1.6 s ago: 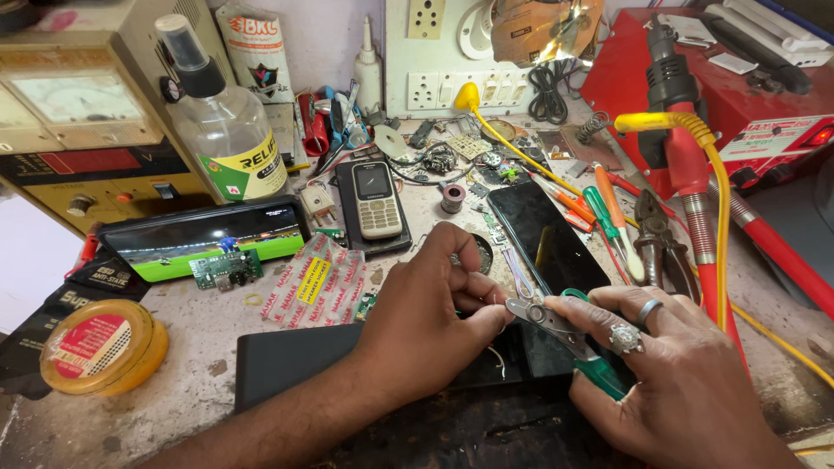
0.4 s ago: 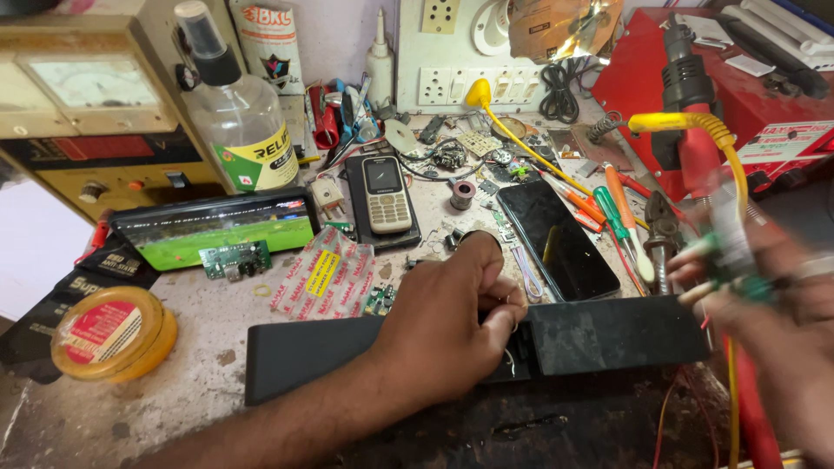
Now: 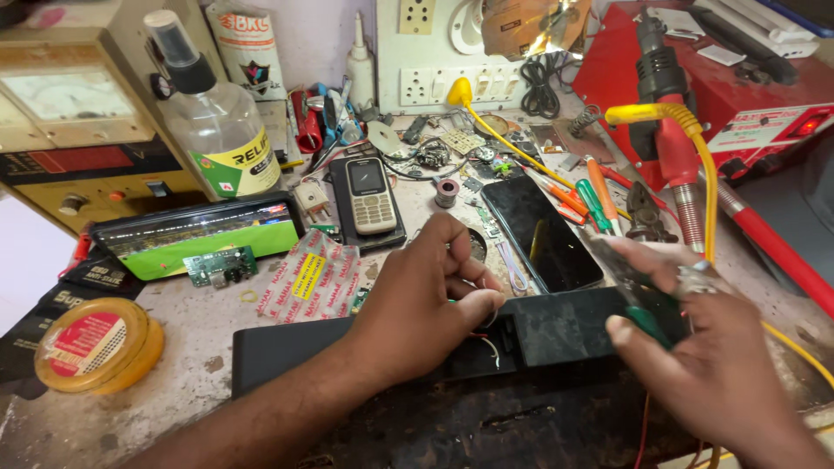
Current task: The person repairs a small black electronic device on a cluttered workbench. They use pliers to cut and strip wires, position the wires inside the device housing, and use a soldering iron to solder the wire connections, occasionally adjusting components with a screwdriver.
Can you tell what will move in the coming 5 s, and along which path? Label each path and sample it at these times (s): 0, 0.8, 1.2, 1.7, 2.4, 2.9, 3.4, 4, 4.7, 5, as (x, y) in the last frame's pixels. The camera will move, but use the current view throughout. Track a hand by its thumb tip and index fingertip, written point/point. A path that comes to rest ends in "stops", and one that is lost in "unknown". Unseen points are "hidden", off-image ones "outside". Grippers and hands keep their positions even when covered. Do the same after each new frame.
green-handled wire cutter pliers: (635, 297) (574, 281) (571, 276) (574, 275) (567, 290) (538, 302) (537, 295) (554, 283) (540, 297) (540, 299)
left hand: (496, 297)/(463, 262) (513, 308)/(505, 274) (488, 362)/(488, 354) (463, 320)/(461, 313) (481, 287)/(470, 251) (470, 298)/(450, 194) (471, 302)/(455, 199) (483, 305)/(468, 204) (471, 304)/(453, 192) (472, 303)/(452, 192)
right hand: (620, 321)/(622, 249) (566, 310)/(569, 228) (566, 308)/(567, 228) (569, 308)/(569, 225) (565, 320)/(553, 241) (564, 340)/(510, 263) (564, 332)/(508, 265) (570, 314)/(527, 246) (568, 335)/(510, 261) (566, 334)/(512, 261)

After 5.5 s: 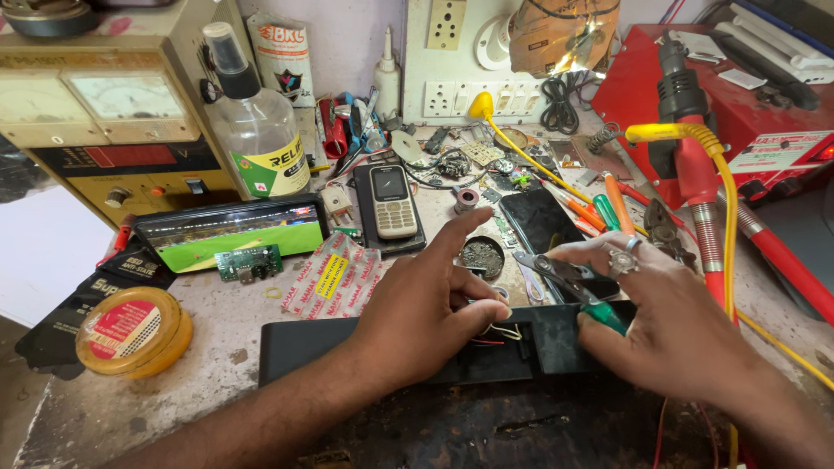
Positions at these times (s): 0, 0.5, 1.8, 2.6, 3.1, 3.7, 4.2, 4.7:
green-handled wire cutter pliers: (576, 290) (570, 330) (583, 269) (591, 253) (591, 253) (591, 253) (591, 253) (581, 280)
left hand: (501, 313)/(485, 209) (507, 323)/(498, 296) (497, 313)/(486, 300) (487, 315)/(479, 306) (481, 303)/(476, 296) (494, 315)/(480, 310) (490, 340)/(478, 323) (499, 325)/(489, 320)
right hand: (585, 323)/(554, 250) (590, 370)/(549, 290) (563, 283)/(557, 230) (510, 312)/(518, 302) (519, 328)/(526, 313) (506, 329)/(518, 311) (526, 334)/(532, 324) (553, 316)/(562, 279)

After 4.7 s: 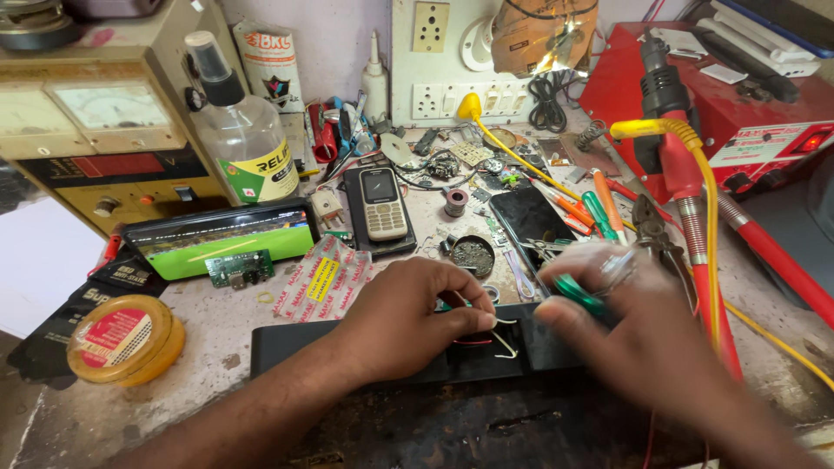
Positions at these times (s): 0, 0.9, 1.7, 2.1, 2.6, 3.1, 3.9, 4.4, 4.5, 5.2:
green-handled wire cutter pliers: (571, 276) (576, 208) (542, 348) (542, 348) (580, 351) (554, 363) (553, 354) stops
thin pale yellow wire: (502, 320) (510, 322) (486, 315) (488, 317) (504, 319) (494, 330) (492, 325) (489, 326) (489, 325) (485, 332)
left hand: (491, 324)/(482, 319) (503, 321)/(485, 317) (486, 321)/(481, 317) (490, 323)/(486, 321) (497, 331)/(487, 321) (495, 342)/(483, 329) (495, 333)/(480, 322) (494, 337)/(478, 323) (497, 341)/(478, 329) (495, 349)/(475, 334)
right hand: (545, 313)/(553, 276) (568, 269)/(590, 170) (579, 433)/(544, 306) (584, 428)/(545, 305) (615, 407)/(561, 296) (598, 427)/(551, 326) (576, 405)/(550, 317) (575, 400)/(551, 314) (574, 397)/(547, 312) (564, 403)/(537, 309)

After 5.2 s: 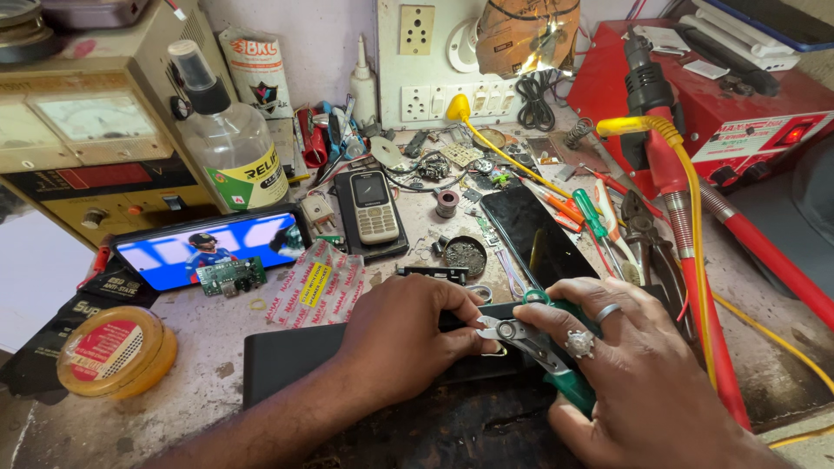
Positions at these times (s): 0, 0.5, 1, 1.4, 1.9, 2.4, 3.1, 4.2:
green-handled wire cutter pliers: (542, 352) (569, 343) (548, 352) (548, 352) (550, 352) (711, 259) (557, 337) (553, 334)
thin pale yellow wire: (480, 331) (496, 328) (485, 329) (485, 329) (486, 328) (498, 315) (494, 311) (491, 308)
left hand: (490, 348)/(469, 333) (492, 344)/(476, 335) (493, 345)/(474, 331) (491, 345)/(474, 333) (493, 340)/(476, 330) (487, 330)/(473, 330) (489, 319)/(479, 314) (488, 320)/(478, 315)
right hand: (560, 399)/(531, 307) (584, 387)/(553, 303) (574, 395)/(540, 312) (574, 397)/(542, 316) (576, 396)/(544, 317) (664, 313)/(664, 231) (576, 384)/(541, 295) (573, 374)/(543, 300)

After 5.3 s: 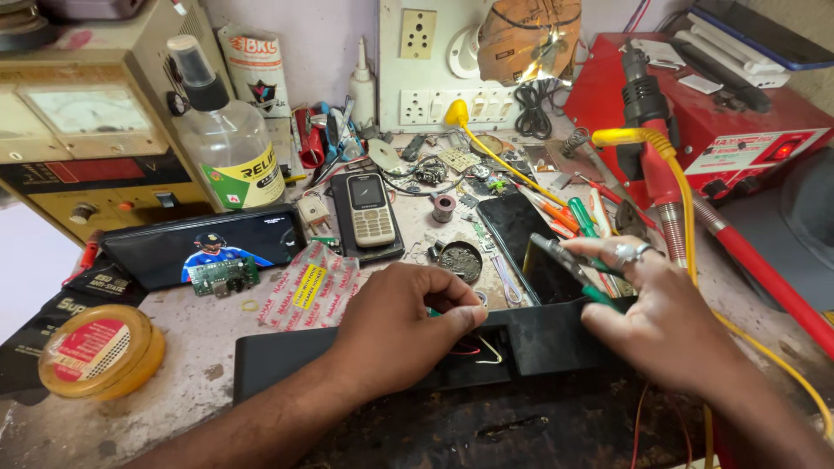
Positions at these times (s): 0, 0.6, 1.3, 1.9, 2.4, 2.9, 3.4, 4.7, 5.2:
green-handled wire cutter pliers: (580, 274) (574, 233) (574, 221) stops
small round yellow flux tin: hidden hidden hidden hidden hidden (469, 238) (460, 235) (449, 240) (452, 289)
round tin lid with yellow label: hidden hidden hidden hidden hidden (479, 237) (471, 235) (519, 253) (519, 253)
thin pale yellow wire: (483, 306) (476, 319) (474, 322) (479, 329) (483, 335) (483, 335) (483, 335) (483, 335) (468, 326)
left hand: (477, 318)/(467, 316) (480, 352)/(467, 311) (466, 337)/(455, 332) (484, 306)/(464, 309) (425, 260)/(424, 249) (457, 229)/(476, 194) (469, 256)/(463, 212) (438, 232)/(461, 210) (453, 279)/(487, 268)
right hand: (586, 309)/(571, 246) (568, 257)/(558, 214) (668, 178)/(660, 160) outside outside (486, 276)/(461, 202) (474, 280)/(465, 218) (509, 355)/(507, 338) (473, 333)/(477, 329)

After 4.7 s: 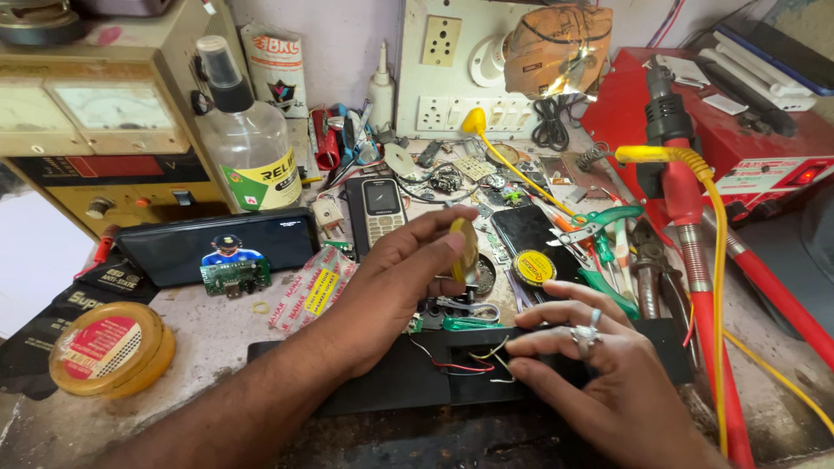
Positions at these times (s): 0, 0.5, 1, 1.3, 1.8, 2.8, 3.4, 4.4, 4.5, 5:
small round yellow flux tin: (463, 250) (464, 300) (478, 308) (458, 296) (472, 313) (461, 275) (478, 285) (508, 310) (507, 310) (435, 256)
thin pale yellow wire: (494, 350) (478, 338) (474, 332) (477, 334) (478, 341) stops
thin white wire: (504, 367) (504, 367) (504, 367) (504, 367) (504, 367) (504, 367) (505, 341) (504, 345) (504, 345) (505, 335)
left hand: (453, 242)/(476, 219) (466, 290)/(500, 279) (462, 311)/(491, 282) (462, 288)/(492, 276) (464, 330)/(491, 296) (460, 270)/(475, 245) (497, 281)/(498, 254) (506, 321)/(511, 244) (501, 320)/(506, 246) (439, 223)/(449, 244)
right hand: (518, 369)/(517, 351) (483, 345)/(486, 341) (480, 341)/(485, 337) (483, 341)/(491, 343) (487, 338)/(492, 334) (515, 402)/(521, 367) (515, 324)/(521, 319) (505, 330)/(507, 326) (506, 329)/(508, 325) (510, 337)/(515, 332)

